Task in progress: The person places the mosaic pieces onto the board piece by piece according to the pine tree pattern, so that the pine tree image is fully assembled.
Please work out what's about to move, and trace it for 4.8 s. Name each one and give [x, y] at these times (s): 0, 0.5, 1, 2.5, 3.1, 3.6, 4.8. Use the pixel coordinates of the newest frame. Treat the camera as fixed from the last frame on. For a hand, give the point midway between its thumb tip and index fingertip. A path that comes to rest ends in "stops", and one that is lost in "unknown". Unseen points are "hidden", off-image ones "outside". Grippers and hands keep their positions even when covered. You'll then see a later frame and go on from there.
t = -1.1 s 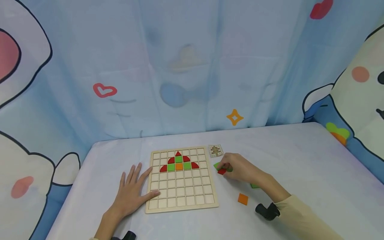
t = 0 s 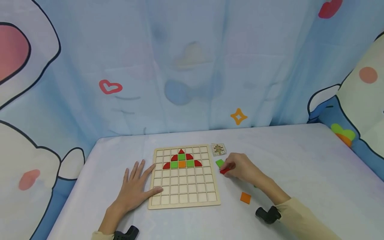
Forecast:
red quarter-circle tile: [224, 171] [208, 168] [178, 170] [174, 174] stops
right hand: [232, 172] [216, 168] [190, 167] [184, 171] [185, 170] [201, 167] [227, 165]

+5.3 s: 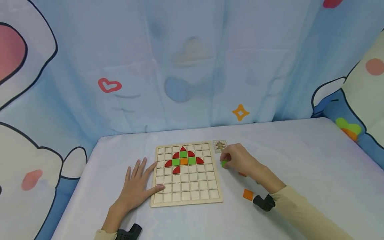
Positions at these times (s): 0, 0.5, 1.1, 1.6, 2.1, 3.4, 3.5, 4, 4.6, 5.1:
green square tile: [224, 163] [205, 163] [184, 168] stops
right hand: [232, 164] [213, 162] [193, 166] [192, 167] [193, 166] [236, 163] [237, 162] [239, 159] [239, 160] [236, 159]

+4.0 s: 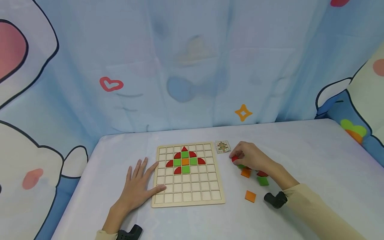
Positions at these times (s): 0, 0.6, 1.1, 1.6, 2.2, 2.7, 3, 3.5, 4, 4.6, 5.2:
red quarter-circle tile: [235, 159] [235, 159] [232, 160] [227, 159] [226, 140] [226, 140] [228, 141] [230, 143] [232, 147] [212, 161] [199, 170]
right hand: [241, 160] [241, 161] [238, 160] [230, 160] [237, 146] [234, 140] [236, 142] [238, 144] [241, 147] [220, 163] [208, 170]

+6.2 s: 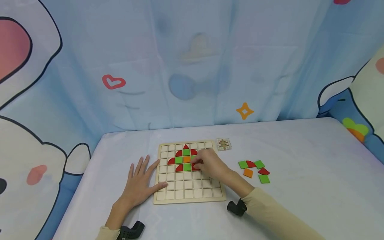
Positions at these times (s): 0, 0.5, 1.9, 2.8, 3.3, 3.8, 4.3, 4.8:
red quarter-circle tile: [251, 164] [251, 164] [251, 164] [250, 162] [247, 161] [205, 167] [174, 173] [171, 175]
right hand: [203, 163] [204, 164] [251, 164] [256, 164] [251, 164] [213, 170] [183, 173] [179, 174]

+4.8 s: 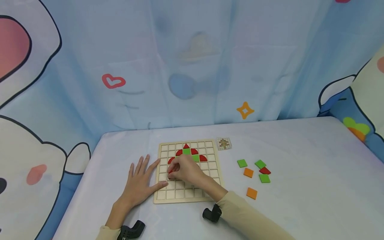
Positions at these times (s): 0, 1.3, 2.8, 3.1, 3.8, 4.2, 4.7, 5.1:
green square tile: [265, 178] [265, 178] [265, 178] [265, 179] [265, 179] [266, 179] [245, 177] [207, 176]
right hand: [180, 174] [180, 175] [263, 182] [268, 181] [271, 179] [272, 180] [251, 175] [215, 174]

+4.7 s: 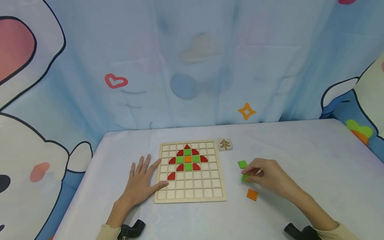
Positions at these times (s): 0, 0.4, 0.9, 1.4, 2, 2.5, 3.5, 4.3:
green square tile: [246, 178] [207, 177] [183, 174] [179, 176] stops
right hand: [252, 177] [216, 175] [192, 170] [188, 172] [188, 172] [189, 173] [236, 189] [258, 193]

